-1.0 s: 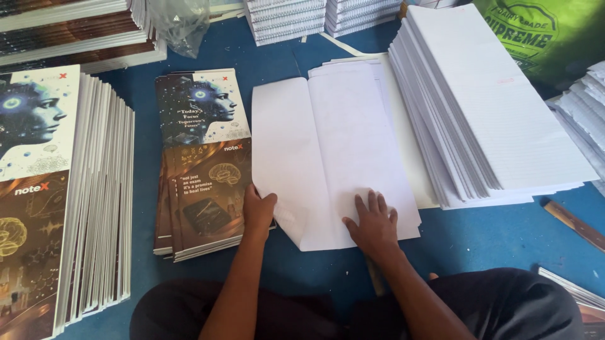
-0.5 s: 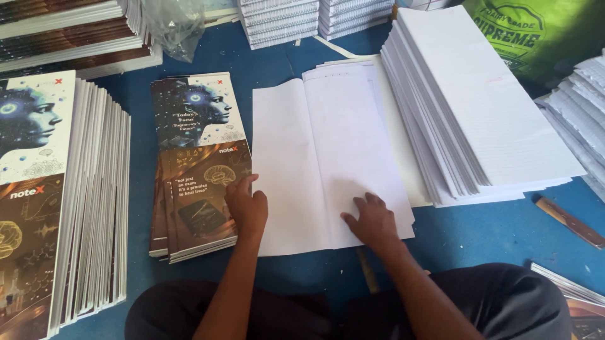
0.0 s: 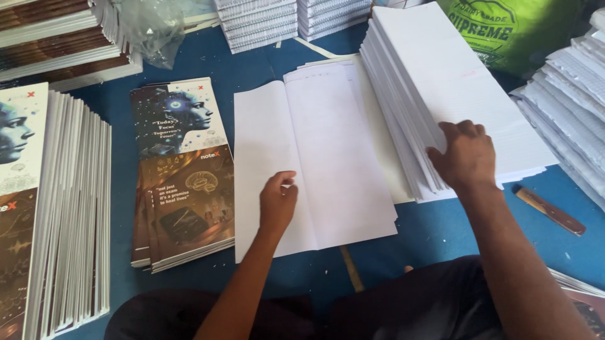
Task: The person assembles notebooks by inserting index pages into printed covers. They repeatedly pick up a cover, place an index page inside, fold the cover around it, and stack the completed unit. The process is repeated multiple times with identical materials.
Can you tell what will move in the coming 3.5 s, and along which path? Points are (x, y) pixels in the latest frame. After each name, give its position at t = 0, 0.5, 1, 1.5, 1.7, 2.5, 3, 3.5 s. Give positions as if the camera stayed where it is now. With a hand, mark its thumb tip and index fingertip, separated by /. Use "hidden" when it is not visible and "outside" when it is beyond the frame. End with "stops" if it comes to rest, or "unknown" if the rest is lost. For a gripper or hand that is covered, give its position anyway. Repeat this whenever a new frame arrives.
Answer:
folded bundle of ruled pages: (458, 90) (462, 88) (457, 95) (450, 98) (444, 103) (406, 124) (363, 128) (354, 140)
left hand: (293, 188)/(294, 174) (353, 174)/(355, 165) (389, 130)/(413, 142) (418, 153)/(412, 143) (407, 158)/(403, 146) (357, 187)/(353, 174) (255, 210)/(223, 196) (246, 192)/(246, 173)
right hand: (431, 151)/(441, 124) (452, 148)/(458, 136) (403, 145)/(415, 144) (462, 131)/(495, 134) (464, 135)/(493, 138) (432, 141)/(434, 127) (389, 149)/(388, 131) (377, 160)/(377, 142)

